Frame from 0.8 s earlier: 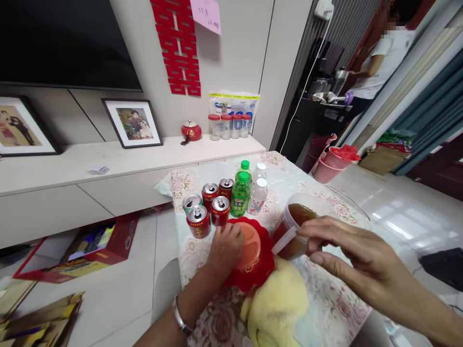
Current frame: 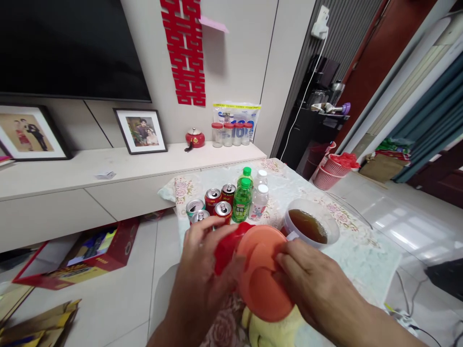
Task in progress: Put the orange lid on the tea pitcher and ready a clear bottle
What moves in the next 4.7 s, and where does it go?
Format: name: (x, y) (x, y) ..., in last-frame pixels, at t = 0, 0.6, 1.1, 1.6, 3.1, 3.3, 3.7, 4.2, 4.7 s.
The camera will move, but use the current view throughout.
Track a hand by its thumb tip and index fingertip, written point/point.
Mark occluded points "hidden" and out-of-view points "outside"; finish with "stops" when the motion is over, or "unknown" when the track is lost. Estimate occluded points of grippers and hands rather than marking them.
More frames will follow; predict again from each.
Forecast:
orange pitcher lid: (265, 272) (348, 231) (332, 214) (333, 224) hidden (365, 215) (374, 217) (363, 212) (348, 206)
clear plastic tea pitcher: (307, 231) (307, 231) (307, 231) (307, 231) (312, 229) (313, 230) (316, 231) (322, 237) (322, 239)
left hand: (240, 250)/(237, 228) (250, 279)/(256, 266) (274, 263)/(283, 256) (276, 255)/(282, 243) (295, 239)/(299, 253) (294, 241)/(297, 253) (319, 252)/(320, 269) (349, 255)/(358, 274) (366, 259)/(371, 272)
right hand: (286, 267)/(279, 280) (352, 243)/(354, 248) (342, 222)/(350, 228) (344, 221)/(337, 221) unknown

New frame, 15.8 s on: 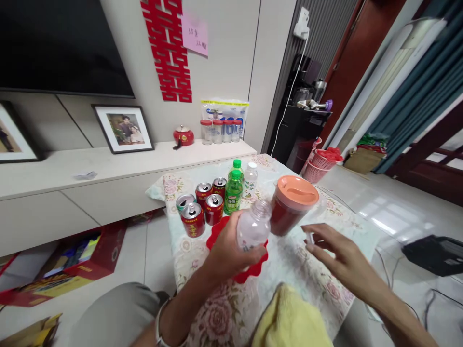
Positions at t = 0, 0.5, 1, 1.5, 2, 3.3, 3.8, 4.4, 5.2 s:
orange pitcher lid: (297, 191) (297, 191) (297, 192) (299, 196) (310, 214) (290, 218) stops
clear plastic tea pitcher: (291, 209) (291, 209) (287, 208) (289, 211) (299, 231) (288, 236) stops
small clear plastic bottle: (252, 229) (241, 229) (238, 230) (240, 228) (242, 229) (248, 232) stops
white bottle cap: (310, 238) (287, 257) (287, 260) (287, 260) hidden hidden hidden hidden hidden
left hand: (263, 251)/(251, 217) (248, 243)/(241, 217) (245, 242)/(237, 216) (245, 240)/(237, 213) (245, 244)/(239, 214) (248, 253)/(244, 216) stops
right hand: (310, 247)/(302, 233) (292, 260)/(289, 252) (328, 198)/(319, 206) (321, 204)/(330, 224) (340, 216)/(353, 239) (322, 213)/(330, 230) (320, 212)/(335, 233) (318, 210)/(334, 232) (320, 212)/(330, 230)

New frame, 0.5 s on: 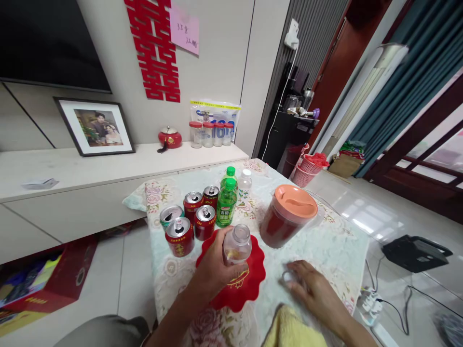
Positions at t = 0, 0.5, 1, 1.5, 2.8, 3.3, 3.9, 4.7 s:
orange pitcher lid: (295, 202) (296, 201) (298, 207) (313, 229) (294, 235) stops
clear plastic tea pitcher: (286, 220) (285, 219) (288, 223) (302, 248) (292, 256) stops
left hand: (246, 262)/(237, 231) (241, 261)/(232, 230) (242, 258)/(231, 226) (242, 263)/(233, 227) (245, 272)/(240, 229) stops
right hand: (291, 276)/(287, 265) (328, 209)/(317, 216) (322, 215)/(330, 235) (344, 231)/(356, 255) (328, 229)/(335, 247) (326, 228)/(340, 250) (324, 226)/(339, 249) (325, 228)/(334, 245)

